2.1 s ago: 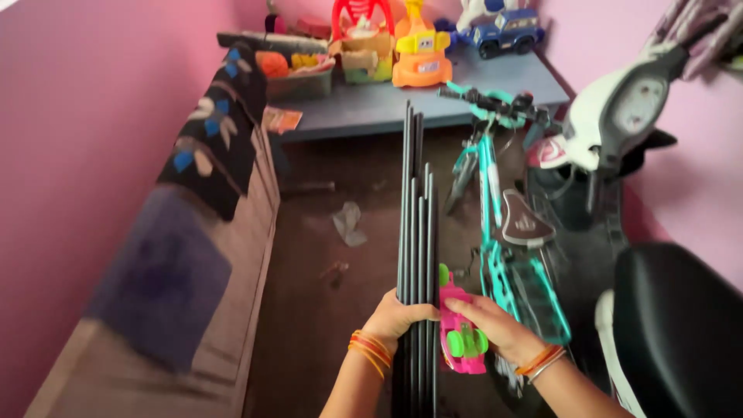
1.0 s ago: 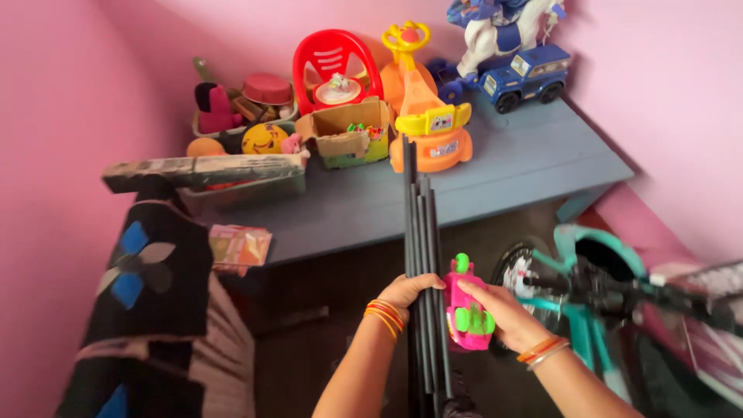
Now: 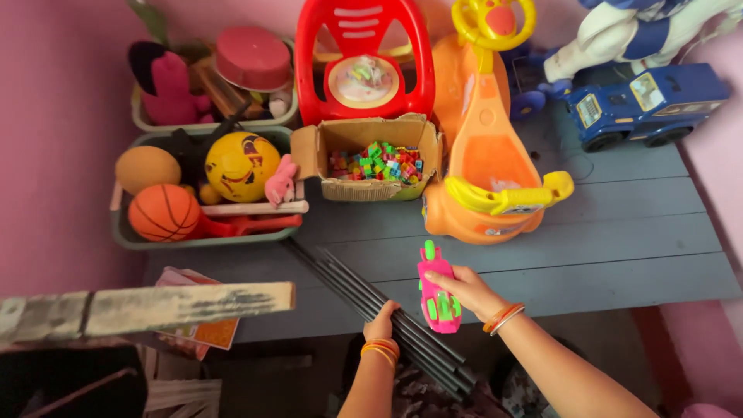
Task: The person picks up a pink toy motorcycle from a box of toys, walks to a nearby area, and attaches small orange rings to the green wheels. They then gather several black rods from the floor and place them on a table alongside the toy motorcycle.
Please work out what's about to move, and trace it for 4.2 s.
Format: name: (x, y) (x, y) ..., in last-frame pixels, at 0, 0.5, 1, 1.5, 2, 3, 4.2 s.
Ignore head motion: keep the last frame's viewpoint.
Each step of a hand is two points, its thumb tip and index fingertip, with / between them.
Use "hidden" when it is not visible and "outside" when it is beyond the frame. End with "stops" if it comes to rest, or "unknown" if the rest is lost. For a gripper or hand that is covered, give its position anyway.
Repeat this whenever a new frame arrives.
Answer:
pink toy motorcycle with green wheels: (438, 290) (406, 229) (389, 210) (369, 204) (368, 209) (369, 227) (348, 262)
bundle of black rods: (381, 313) (353, 267) (346, 253) (338, 245) stops
left hand: (395, 303)/(391, 307) (385, 264)/(374, 277) (374, 247)/(363, 269) (381, 240)/(359, 270) (380, 251)/(357, 270) (378, 254)/(340, 268) (357, 275)/(364, 274)
right hand: (431, 274)/(424, 276) (406, 243)/(409, 242) (394, 232)/(400, 223) (380, 229)/(380, 217) (381, 234)/(385, 223) (386, 250)/(389, 239) (379, 284)/(373, 275)

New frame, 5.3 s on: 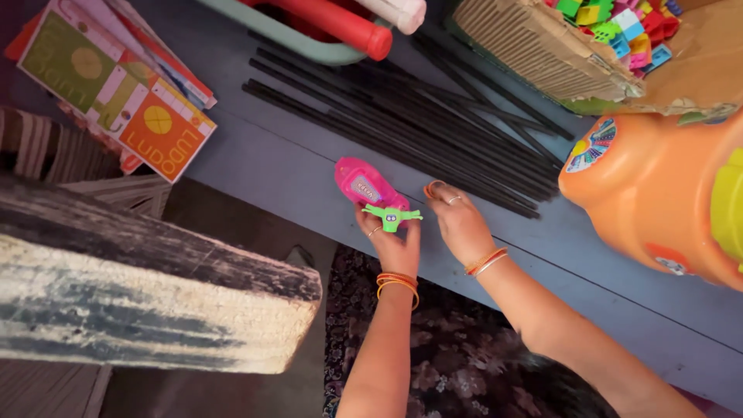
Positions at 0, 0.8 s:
pink toy motorcycle with green wheels: (374, 195) (314, 264)
left hand: (416, 216)/(369, 197) (337, 310)/(289, 313)
right hand: (441, 212)/(429, 199) (338, 332)/(334, 337)

